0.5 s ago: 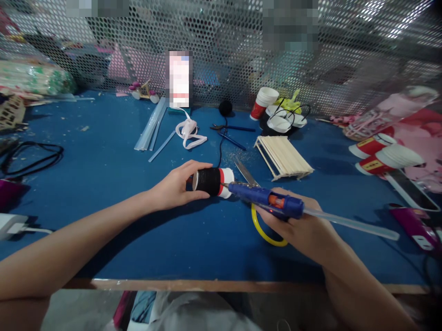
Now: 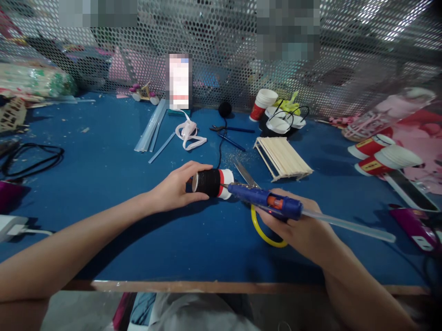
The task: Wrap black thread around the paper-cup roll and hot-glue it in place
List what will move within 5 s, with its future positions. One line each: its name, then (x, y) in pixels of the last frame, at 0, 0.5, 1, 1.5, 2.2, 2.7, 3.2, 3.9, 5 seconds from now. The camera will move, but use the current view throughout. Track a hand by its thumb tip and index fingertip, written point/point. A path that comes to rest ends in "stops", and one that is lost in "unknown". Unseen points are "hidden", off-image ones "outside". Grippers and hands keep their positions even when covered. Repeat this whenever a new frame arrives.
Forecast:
paper cup wrapped in black yarn: (213, 183) (214, 184) (215, 187) (216, 189) (215, 187) (213, 184) (214, 185) (213, 185) (218, 192)
blue hot glue gun: (271, 201) (273, 201) (276, 198) (275, 194) (275, 196) (274, 198) (274, 201) (274, 204) (275, 183)
left hand: (208, 197)/(214, 169) (207, 197)/(215, 170) (205, 198)/(217, 173) (203, 198)/(219, 179) (206, 198)/(217, 175) (209, 199)/(213, 171) (210, 197)/(211, 171) (210, 197)/(210, 172) (209, 205)/(220, 179)
right hand: (260, 209)/(262, 209) (260, 209)/(262, 208) (263, 207)/(261, 205) (274, 204)/(256, 206) (272, 207)/(256, 206) (266, 207)/(261, 207) unknown

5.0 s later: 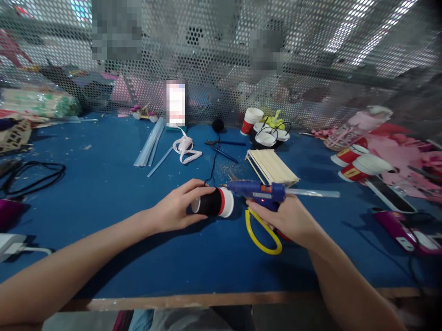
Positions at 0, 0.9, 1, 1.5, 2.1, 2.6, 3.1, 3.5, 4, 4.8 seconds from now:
paper cup wrapped in black yarn: (213, 201) (212, 198) (212, 199) (215, 206) (217, 210) (216, 207) (220, 213) (219, 209) (214, 208) (220, 218)
blue hot glue gun: (261, 191) (277, 165) stops
black yarn strand: (214, 163) (214, 163) (214, 163) (213, 165) (215, 168) (227, 172) (223, 170) stops
left hand: (205, 215)/(215, 190) (205, 212)/(212, 184) (205, 213)/(213, 181) (209, 222)/(209, 190) (211, 225)/(214, 192) (211, 218)/(209, 194) (212, 226)/(214, 197) (210, 224)/(215, 195) (211, 218)/(210, 194) (210, 231)/(222, 208)
right hand: (252, 203)/(253, 207) (250, 166)/(251, 166) (227, 179)/(226, 180) (207, 188)/(204, 185) (222, 190)/(220, 182) (233, 178)/(235, 172) (227, 183)/(228, 177) (222, 186)/(223, 181) (220, 187)/(219, 183) (222, 185)/(221, 178)

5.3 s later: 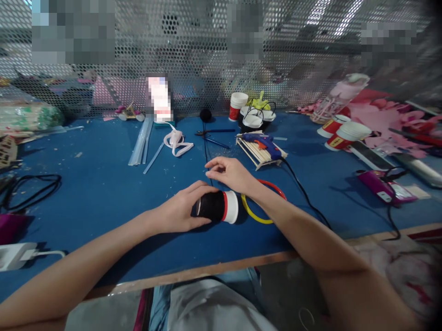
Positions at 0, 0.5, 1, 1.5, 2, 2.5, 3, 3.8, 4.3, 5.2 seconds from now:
paper cup wrapped in black yarn: (217, 206) (207, 187) (203, 181) (205, 173) (206, 172) (206, 172) (206, 172) (211, 177) (210, 177) (209, 175)
blue hot glue gun: (262, 143) (264, 141) (266, 130) (249, 154) (247, 166) (247, 171) (247, 170) (246, 163) stops
black yarn strand: (207, 156) (206, 147) stops
left hand: (208, 220)/(220, 192) (201, 199)/(208, 175) (202, 193)/(205, 172) (202, 185)/(206, 165) (204, 185)/(208, 167) (205, 184)/(206, 163) (205, 185)/(207, 164) (204, 188)/(213, 175) (205, 189)/(212, 174) (203, 187)/(211, 171)
right hand: (209, 172)/(207, 167) (266, 149)/(268, 150) (265, 145)/(270, 138) (242, 171)/(241, 172) (243, 181)/(243, 182) (245, 186)/(245, 183) (246, 185)/(245, 183) (247, 179)/(245, 181) stops

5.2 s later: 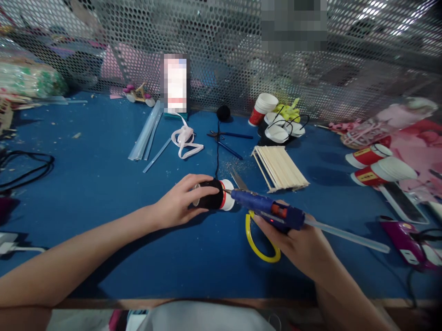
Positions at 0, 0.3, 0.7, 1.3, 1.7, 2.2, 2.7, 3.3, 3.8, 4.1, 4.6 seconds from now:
paper cup wrapped in black yarn: (215, 195) (219, 199) (211, 191) (213, 192) (218, 199) (211, 192) (216, 203) (218, 209) (220, 223) (223, 225) (224, 221)
blue hot glue gun: (272, 210) (270, 206) (269, 213) (271, 212) (269, 206) (301, 160) (294, 174) stops
black yarn strand: (218, 156) (218, 156) (218, 156) (218, 156) (218, 156) (218, 156) (218, 156) (235, 165) (239, 165) (235, 168) (231, 171)
left hand: (206, 208)/(218, 192) (204, 208)/(220, 200) (209, 205)/(213, 181) (208, 208)/(216, 186) (207, 210)/(220, 199) (206, 206)/(211, 183) (207, 216)/(219, 201) (210, 224)/(220, 194) (213, 237)/(220, 204) (214, 242)/(224, 209) (214, 237)/(224, 210)
right hand: (262, 218)/(256, 218) (257, 216)/(261, 218) (256, 221)/(255, 220) (257, 221)/(256, 219) (254, 216)/(258, 217) (289, 167)/(291, 175) (259, 167)/(259, 174) (233, 186)/(232, 186) (238, 181)/(236, 185) (232, 184)/(233, 188) (228, 189)/(229, 195)

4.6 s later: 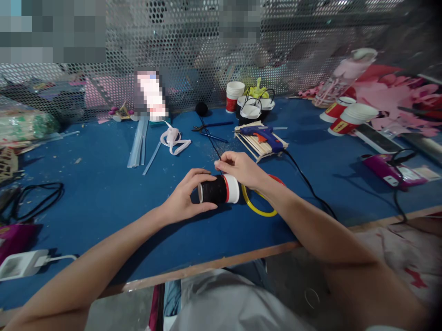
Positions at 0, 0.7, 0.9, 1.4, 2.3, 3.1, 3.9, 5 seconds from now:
paper cup wrapped in black yarn: (219, 189) (214, 187) (214, 188) (216, 187) (217, 192) (209, 180) (205, 174) (207, 177)
blue hot glue gun: (264, 134) (264, 134) (264, 134) (264, 134) (264, 134) (265, 124) (247, 158) (249, 163)
black yarn strand: (216, 151) (212, 152) (211, 152) (215, 152) (201, 149) (198, 142) stops
left hand: (214, 205)/(216, 180) (213, 198)/(208, 170) (211, 192)/(209, 175) (213, 200)/(214, 176) (213, 205)/(218, 178) (205, 192)/(210, 170) (202, 186)/(206, 168) (204, 188)/(208, 171)
right hand: (216, 163)/(220, 169) (213, 166)/(219, 171) (213, 166)/(218, 171) (215, 165)/(220, 167) (198, 166)/(206, 169) (265, 138)/(269, 129) (240, 171)/(248, 175) (242, 174)/(243, 174)

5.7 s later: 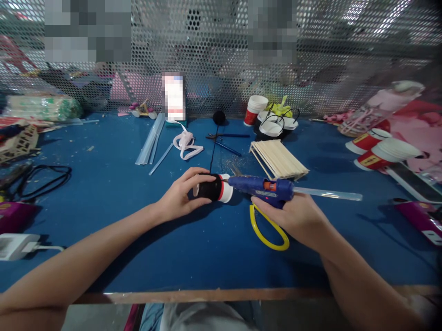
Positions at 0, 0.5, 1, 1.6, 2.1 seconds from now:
blue hot glue gun: (266, 188) (262, 193) (260, 196) (264, 192) (266, 184)
left hand: (210, 200)/(216, 180) (210, 195)/(211, 174) (208, 191)/(207, 173) (212, 199)/(212, 178) (213, 205)/(217, 182)
right hand: (264, 200)/(253, 198) (271, 206)/(249, 208) (254, 204)/(252, 206) (257, 197)/(254, 203) (256, 192)/(258, 193)

